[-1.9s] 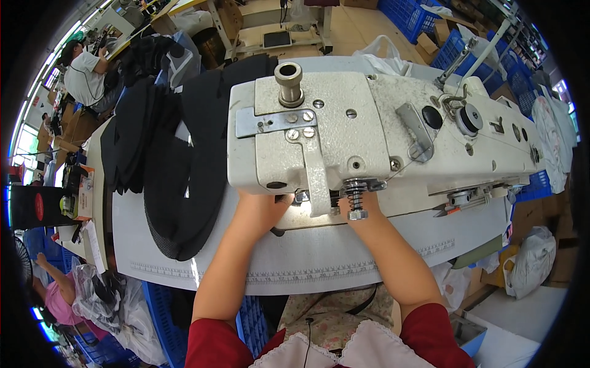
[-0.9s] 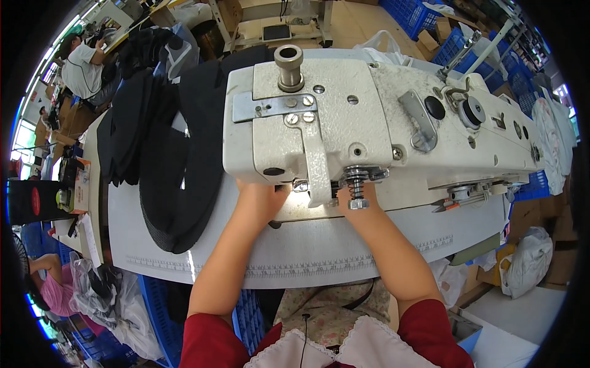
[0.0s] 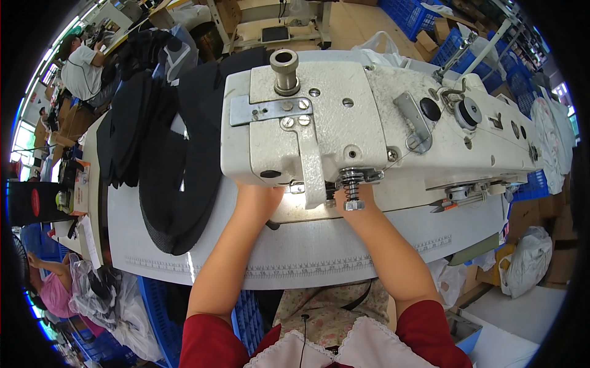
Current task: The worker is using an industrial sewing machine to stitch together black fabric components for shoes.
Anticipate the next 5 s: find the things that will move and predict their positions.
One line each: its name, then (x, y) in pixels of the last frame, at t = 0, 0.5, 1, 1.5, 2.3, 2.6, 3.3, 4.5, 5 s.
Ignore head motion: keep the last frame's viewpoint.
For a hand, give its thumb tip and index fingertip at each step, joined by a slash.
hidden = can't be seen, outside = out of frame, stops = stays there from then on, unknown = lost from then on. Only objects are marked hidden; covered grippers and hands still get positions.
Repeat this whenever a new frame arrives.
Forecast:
black fabric shoe upper: (240, 139) (221, 113) (217, 113) (225, 117) (178, 214) stops
black fabric shoe upper: (208, 83) (208, 83) (208, 83) (208, 83) (208, 83) (208, 83) (208, 83) (210, 86) (264, 13)
left hand: (281, 171)/(280, 156) (285, 174)/(282, 157) (282, 170)/(281, 152) (282, 170)/(283, 152) (153, 226)/(139, 214) (199, 115)/(180, 111) (214, 110)/(188, 103) (212, 113)/(194, 112) (242, 75)/(248, 68)
right hand: (334, 175)/(329, 173) (332, 175)/(329, 171) (333, 176)/(328, 173) (332, 173)/(331, 170) (331, 185)/(336, 159) (330, 182)/(339, 176) (335, 175)/(337, 172) (331, 180)/(332, 175) (325, 157)/(327, 149)

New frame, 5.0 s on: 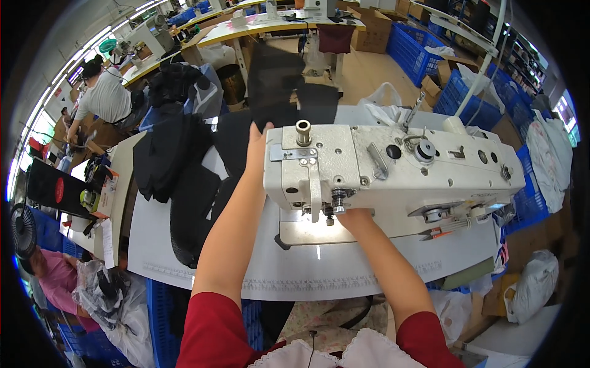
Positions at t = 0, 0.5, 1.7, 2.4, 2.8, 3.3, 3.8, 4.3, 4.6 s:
black fabric shoe upper: (286, 92) (297, 110) (284, 213) (285, 215) (286, 216) (288, 216) (288, 216) (276, 208) (270, 203)
left hand: (265, 126)/(269, 121) (294, 167)/(292, 154) (292, 218)/(291, 204) (294, 220)/(294, 205) (294, 218)/(296, 204) (295, 221)/(294, 207) (292, 220)/(292, 206) (292, 210)/(291, 197) (290, 211)/(289, 197)
right hand: (328, 196)/(329, 190) (331, 189)/(332, 188) (329, 223)/(333, 222) (329, 222)/(333, 225) (330, 225)/(334, 227) stops

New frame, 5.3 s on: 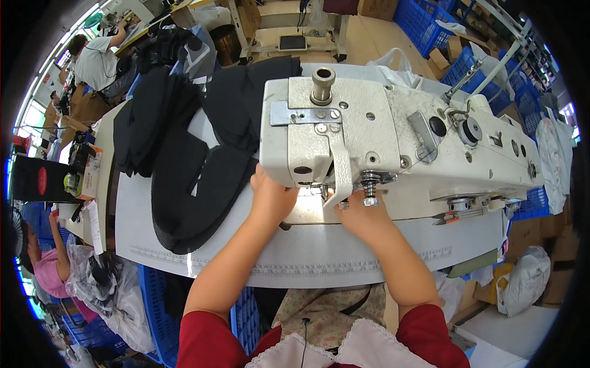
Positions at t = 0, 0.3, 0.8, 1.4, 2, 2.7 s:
black fabric shoe upper: (253, 161) (241, 160) (179, 192) stops
black fabric shoe upper: (240, 99) (240, 99) (240, 99) (247, 96) (276, 56) (288, 68)
left hand: (293, 179)/(295, 167) (281, 164)/(277, 159) (157, 207)/(132, 192) (241, 119)/(219, 120) (265, 84)/(266, 83) (297, 161)/(293, 142)
right hand: (342, 205)/(346, 201) (329, 207)/(344, 192) (334, 208)/(350, 201) (335, 205)/(347, 199) (336, 197)/(338, 177) (335, 195)/(340, 186)

